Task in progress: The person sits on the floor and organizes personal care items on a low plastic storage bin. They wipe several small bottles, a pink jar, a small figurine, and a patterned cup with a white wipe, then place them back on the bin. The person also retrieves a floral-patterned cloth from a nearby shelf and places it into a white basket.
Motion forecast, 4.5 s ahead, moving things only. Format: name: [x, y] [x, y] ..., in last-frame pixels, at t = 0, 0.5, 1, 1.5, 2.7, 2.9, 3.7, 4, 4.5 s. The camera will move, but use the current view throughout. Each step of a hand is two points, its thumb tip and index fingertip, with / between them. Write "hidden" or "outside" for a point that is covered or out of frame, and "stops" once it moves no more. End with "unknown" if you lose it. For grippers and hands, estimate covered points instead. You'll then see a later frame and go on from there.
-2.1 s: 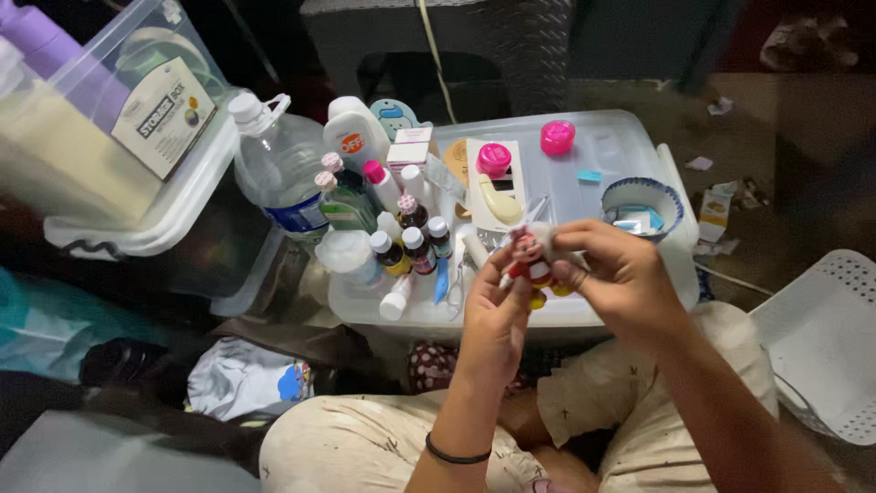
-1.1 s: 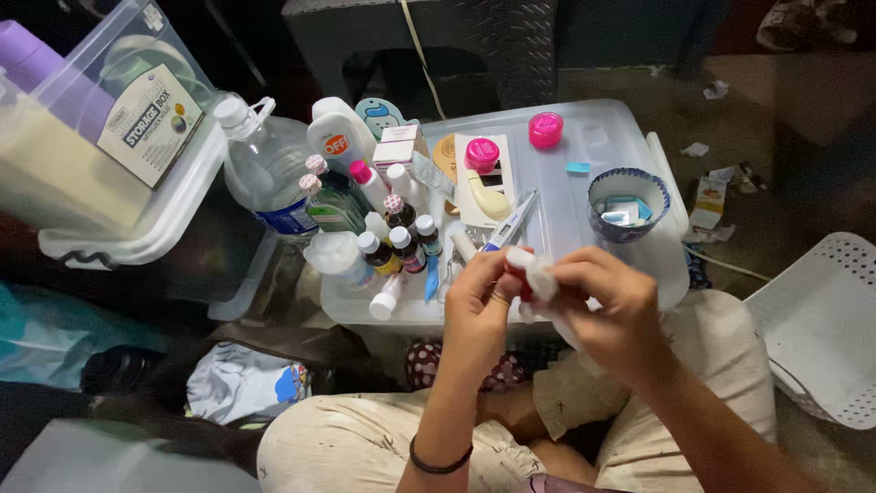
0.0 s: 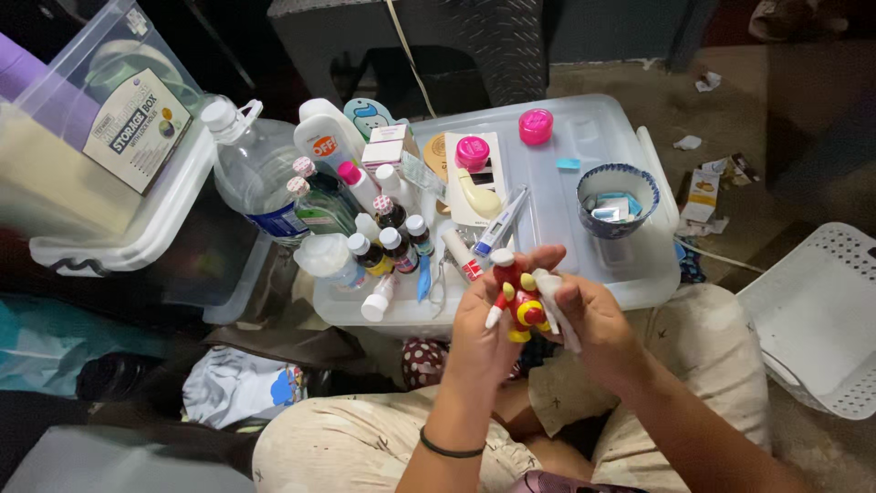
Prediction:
red and yellow figurine: [520, 299] [522, 289] [506, 287] [503, 267] [526, 272] [538, 271] [482, 239] [524, 259] [516, 252]
white wipe: [554, 301] [584, 308] [549, 249] [542, 283] [554, 241] [561, 251] [671, 232] [747, 210] [763, 211]
left hand: [499, 277]/[530, 264] [480, 260]/[505, 247] [473, 268]/[507, 253] [470, 264]/[499, 242] [531, 286]/[510, 251] [536, 289]/[523, 249] [470, 244]/[469, 227] [521, 250]/[528, 252] [579, 222]/[544, 176]
right hand: [574, 288]/[522, 287] [608, 278]/[568, 283] [564, 263]/[555, 247] [543, 297]/[546, 272] [555, 264]/[550, 244] [571, 249]/[570, 247] [689, 221]/[673, 225] [763, 197]/[747, 201] [783, 204]/[782, 185]

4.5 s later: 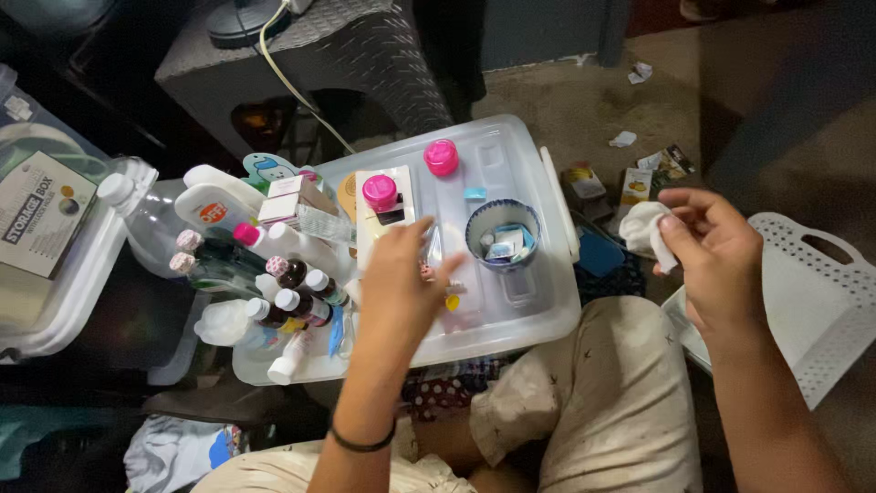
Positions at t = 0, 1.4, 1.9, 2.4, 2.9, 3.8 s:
white wipe: [647, 230] [591, 225] [590, 187] [587, 290] [495, 254] hidden
blue and white patterned cup: [502, 236] [523, 202] [534, 164] [524, 255] [494, 282] [488, 287]
left hand: [466, 265]/[428, 223] [520, 272]/[445, 203] [469, 284]/[414, 229] [551, 310]/[464, 225] [537, 306]/[468, 245] [527, 328]/[482, 244]
right hand: [663, 222]/[661, 203] [560, 153]/[554, 193] [570, 113]/[570, 151] [566, 245]/[535, 252] [539, 268]/[520, 259] [545, 302]/[536, 295]

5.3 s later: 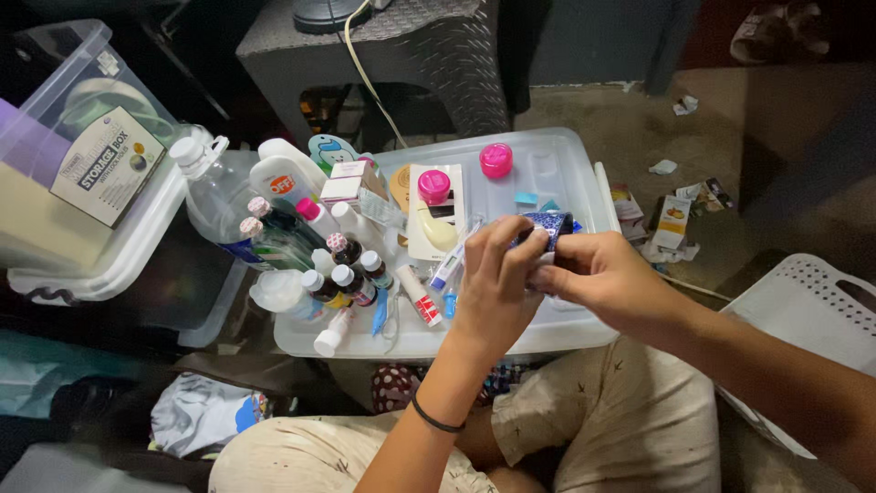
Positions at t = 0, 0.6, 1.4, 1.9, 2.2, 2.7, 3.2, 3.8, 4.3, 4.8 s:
white wipe: [542, 266] [537, 259] [530, 251] [541, 254] [548, 257] [560, 260] [510, 231] [559, 244] [567, 309] [695, 257]
blue and white patterned cup: [545, 233] [522, 250] [514, 277] [500, 265] [496, 260] [485, 253] [495, 277] [502, 282] [512, 247] [526, 235]
left hand: [543, 273]/[543, 228] [530, 265]/[510, 212] [471, 254]/[519, 267] [472, 255]/[493, 240] [465, 248]/[491, 233] [496, 275]/[471, 218] [511, 289]/[490, 238] [492, 310]/[487, 243] [540, 286]/[474, 229] [552, 267]/[496, 206]
right hand: [540, 269]/[540, 282] [540, 304]/[541, 290] [574, 268]/[575, 266] [552, 293]/[550, 298] [565, 268]/[554, 269] [579, 258]/[548, 255] [536, 273]/[502, 255] [559, 230]/[544, 242] [580, 271]/[558, 271] [711, 242]/[717, 234]

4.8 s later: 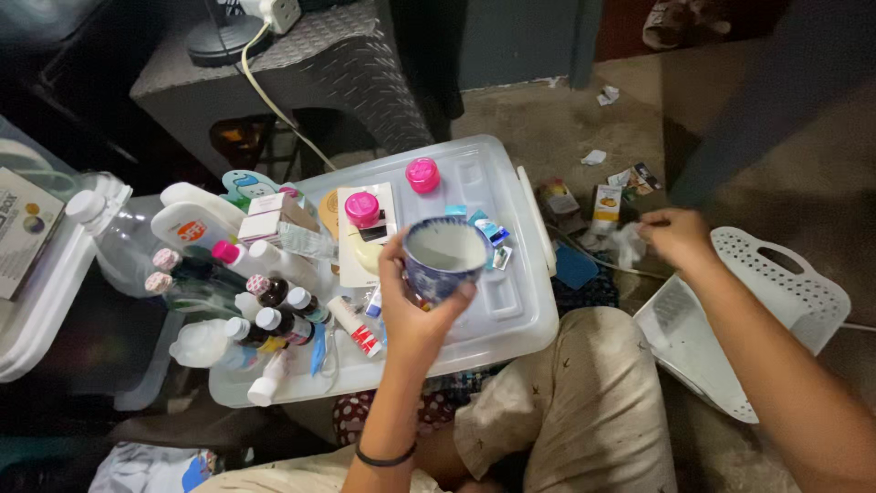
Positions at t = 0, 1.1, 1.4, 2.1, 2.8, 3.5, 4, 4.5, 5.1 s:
white wipe: [627, 244] [605, 248] stops
blue and white patterned cup: [443, 257] [420, 231] stops
bunch of small blue and silver packets: [491, 240] [491, 240] [491, 240] [491, 240] [464, 236] [417, 246] stops
small light blue packet: [456, 211] hidden hidden [425, 208] [405, 254] hidden hidden hidden hidden
left hand: [473, 287]/[412, 230] [391, 276]/[379, 249] [374, 299]/[365, 276] [381, 308]/[380, 287] [380, 312]/[383, 294] [386, 318]/[390, 297] [400, 317]/[403, 300] stops
right hand: [638, 228]/[643, 219] [424, 259]/[419, 171] [481, 228]/[485, 209] [453, 189]/[439, 183] [489, 223]/[483, 204] [479, 230]/[474, 212] [458, 210]/[443, 201] [477, 228]/[468, 213] [482, 207]/[473, 202]

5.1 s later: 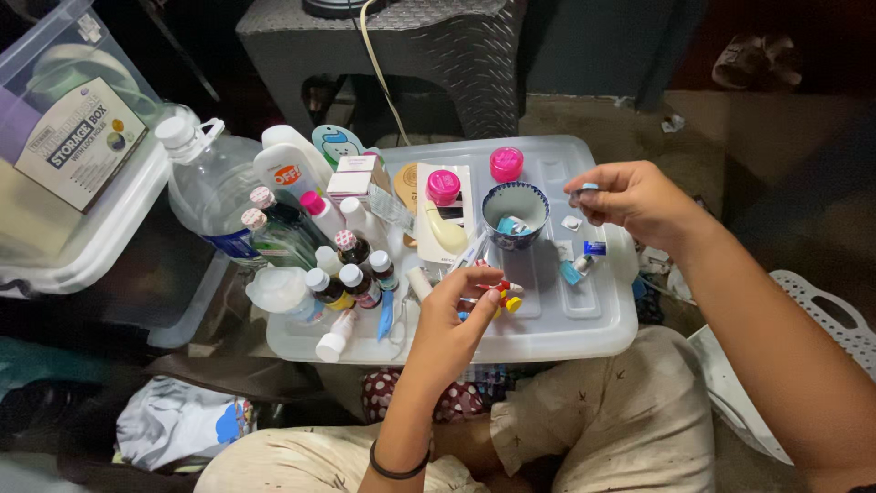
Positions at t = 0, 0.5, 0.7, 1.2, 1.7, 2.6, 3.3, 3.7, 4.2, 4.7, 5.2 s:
blue and white patterned cup: [515, 215] [515, 215] [515, 215] [521, 218] [469, 230] [520, 232] stops
bunch of small blue and silver packets: [513, 226] [513, 226] [513, 226] [513, 226] [471, 246] [518, 246] stops
small dark blue and silver tube: [591, 252] [591, 252] [591, 252] [591, 252] [591, 252] [591, 252] [591, 252] [579, 271] [514, 252] stops
left hand: [498, 292]/[499, 276] [500, 293]/[501, 277] [498, 289]/[493, 267] [545, 243]/[498, 169] [497, 254]/[420, 179] [540, 263]/[494, 187] [536, 280]/[482, 206] [507, 263]/[471, 224] [492, 272]/[470, 243] [488, 274]/[472, 248] [493, 273]/[479, 248]
right hand: [583, 200]/[572, 195] [552, 187]/[528, 164] [558, 180]/[540, 164] [552, 182]/[556, 167] [522, 199]/[511, 185] [583, 254]/[568, 245] [598, 221]/[574, 207] [576, 279]/[573, 266] [555, 180]/[548, 178] [565, 230]/[566, 218] [564, 234]/[562, 218]

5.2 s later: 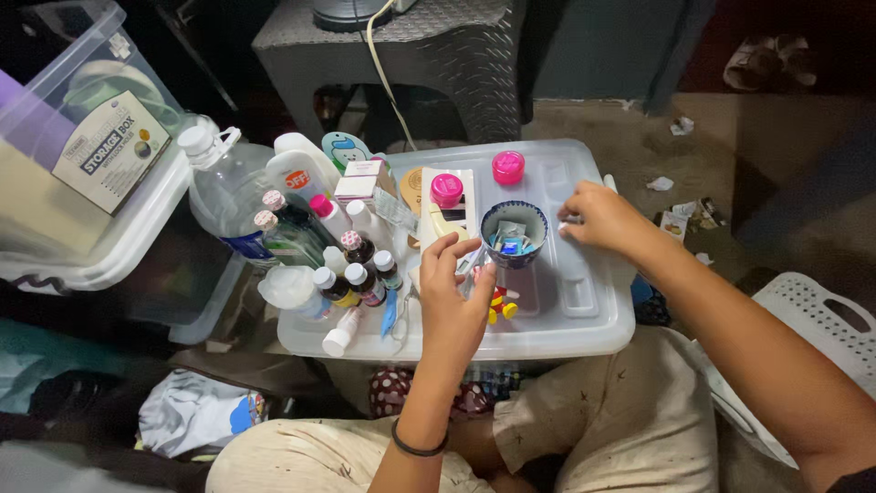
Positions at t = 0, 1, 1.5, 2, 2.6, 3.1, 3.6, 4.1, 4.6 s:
blue square plastic piece: hidden [644, 267] [644, 267] [650, 232] stops
left hand: [490, 268]/[478, 244] [662, 287]/[668, 257] [682, 269]/[690, 239] [704, 261]/[712, 224] [832, 295]/[793, 224] [809, 324]/[787, 265] outside outside outside
right hand: [565, 232]/[564, 217] [645, 265]/[641, 258] [634, 285]/[641, 274] [653, 251]/[649, 255] [758, 270]/[727, 263] outside outside outside outside

